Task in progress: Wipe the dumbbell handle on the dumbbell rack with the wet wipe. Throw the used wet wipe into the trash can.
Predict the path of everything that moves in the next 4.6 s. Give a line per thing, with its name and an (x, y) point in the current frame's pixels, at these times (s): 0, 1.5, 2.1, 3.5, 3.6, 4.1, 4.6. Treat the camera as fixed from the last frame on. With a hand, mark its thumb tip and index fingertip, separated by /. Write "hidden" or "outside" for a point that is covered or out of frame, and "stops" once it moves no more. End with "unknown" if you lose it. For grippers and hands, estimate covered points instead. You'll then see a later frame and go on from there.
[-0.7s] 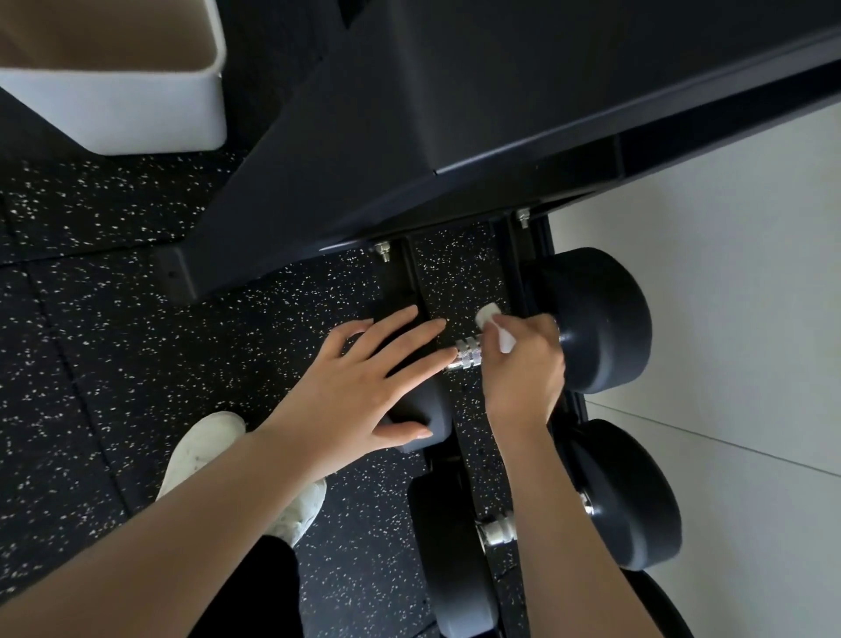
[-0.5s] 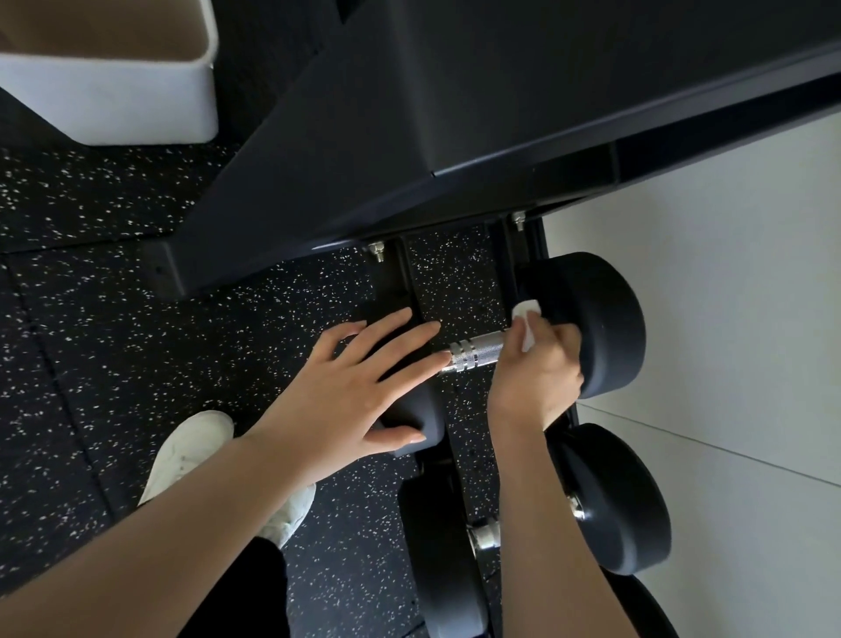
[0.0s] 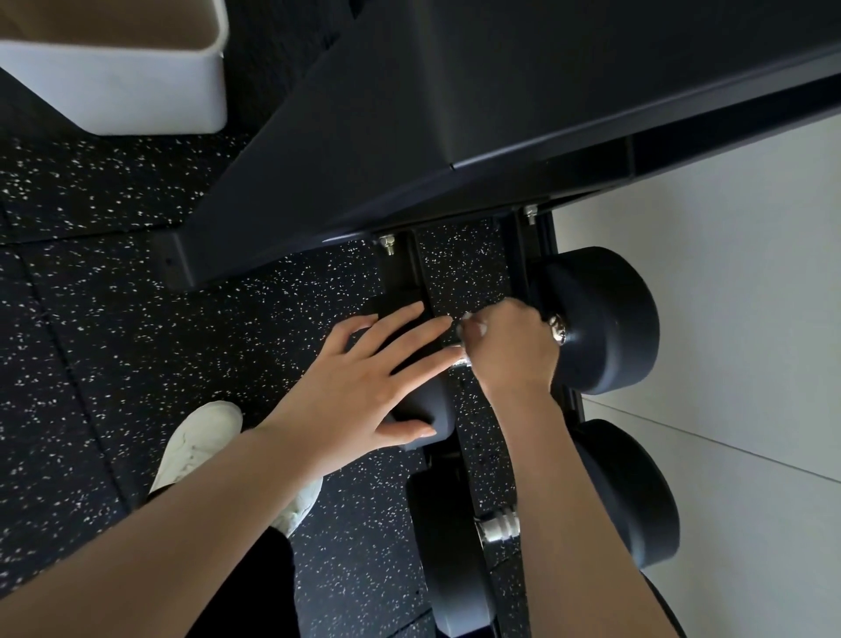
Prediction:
white wet wipe: (476, 325) (469, 375) (529, 389) hidden hidden hidden hidden
left hand: (428, 417)/(449, 342) (434, 426)/(448, 347) (399, 439)/(414, 366) unknown
right hand: (474, 311)/(477, 321) (460, 376)/(472, 377) (536, 394)/(539, 392) unknown

